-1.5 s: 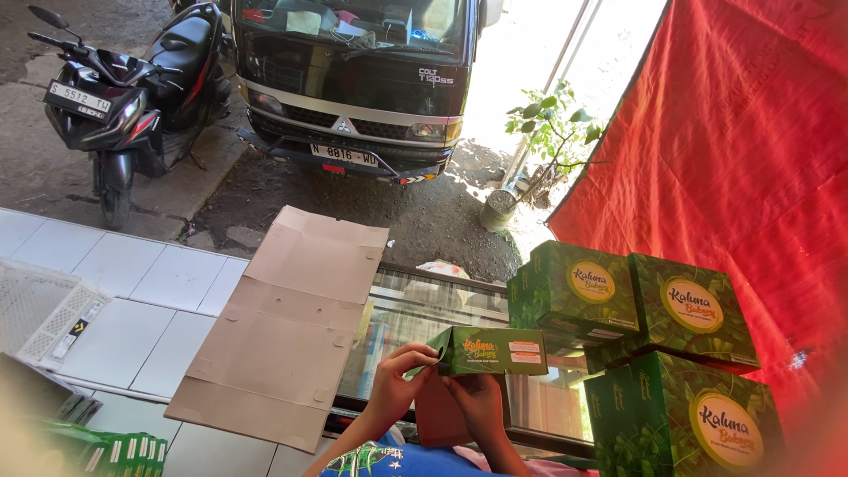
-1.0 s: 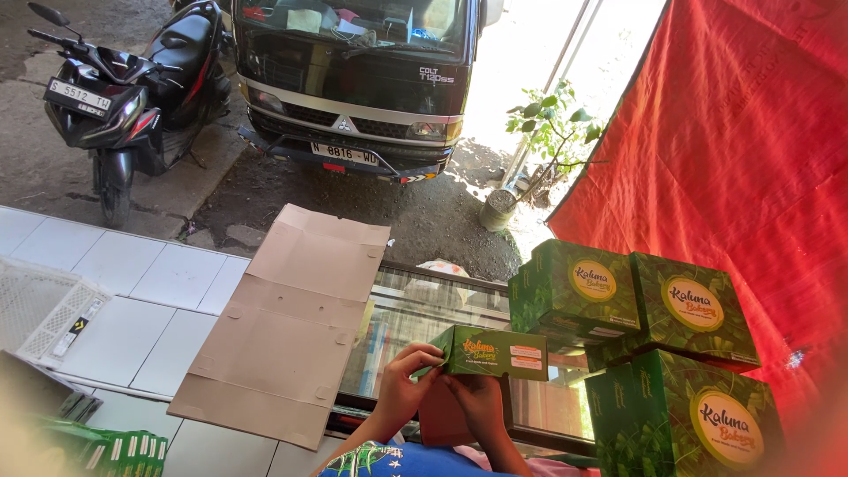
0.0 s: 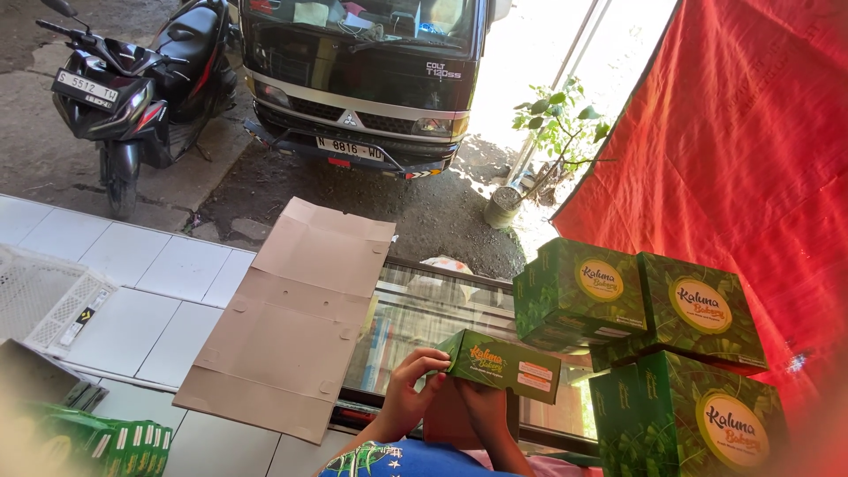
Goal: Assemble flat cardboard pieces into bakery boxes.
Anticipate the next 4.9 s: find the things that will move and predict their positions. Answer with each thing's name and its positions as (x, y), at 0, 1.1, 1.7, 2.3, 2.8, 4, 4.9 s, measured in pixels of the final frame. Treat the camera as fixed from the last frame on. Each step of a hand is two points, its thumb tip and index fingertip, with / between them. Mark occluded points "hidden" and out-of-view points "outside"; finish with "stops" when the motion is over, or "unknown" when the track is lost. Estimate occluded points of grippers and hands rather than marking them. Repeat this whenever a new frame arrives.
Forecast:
green Kaluna Bakery box: (489, 378) (489, 364) (496, 368) (494, 352) (507, 355) (487, 383) (488, 365)
left hand: (443, 376)/(447, 368) (433, 369)/(441, 353) (432, 381)/(421, 344) (421, 382)/(431, 358) (418, 384)/(435, 364) (422, 369)/(419, 368) (422, 370)/(426, 373)
right hand: (457, 377)/(461, 363) (460, 357)/(463, 348) (470, 360)/(472, 353) (424, 370)/(430, 361) (440, 359)/(448, 356) (436, 383)/(442, 369) (437, 382)/(439, 373)

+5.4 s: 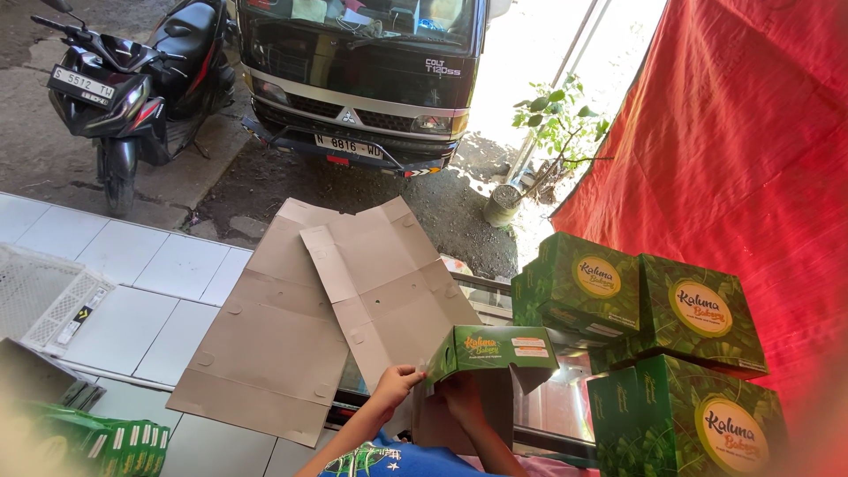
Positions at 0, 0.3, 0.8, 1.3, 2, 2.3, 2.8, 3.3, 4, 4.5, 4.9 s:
green Kaluna Bakery box: (488, 370) (484, 367) (484, 362) (479, 359) (475, 358) (472, 361) (463, 363) (458, 356) (450, 349) (442, 363) (440, 365)
left hand: (424, 373)/(426, 376) (421, 368)/(421, 370) (424, 368)/(423, 370) (422, 367)/(423, 366) (415, 384)/(420, 354) (420, 393)/(416, 348) (414, 362)/(417, 338) (413, 351)/(416, 338) (401, 330)/(410, 312) (397, 336)/(405, 316) (390, 347)/(390, 315)
right hand: (439, 381)/(440, 375) (439, 384)/(439, 379) (437, 375)/(436, 375) (434, 368)/(431, 366) (440, 381)/(434, 372) (500, 388)/(490, 380) (497, 391)/(505, 362) (497, 365)/(493, 372) (488, 341)/(487, 344) (492, 354)/(486, 339) (492, 359)/(491, 336)

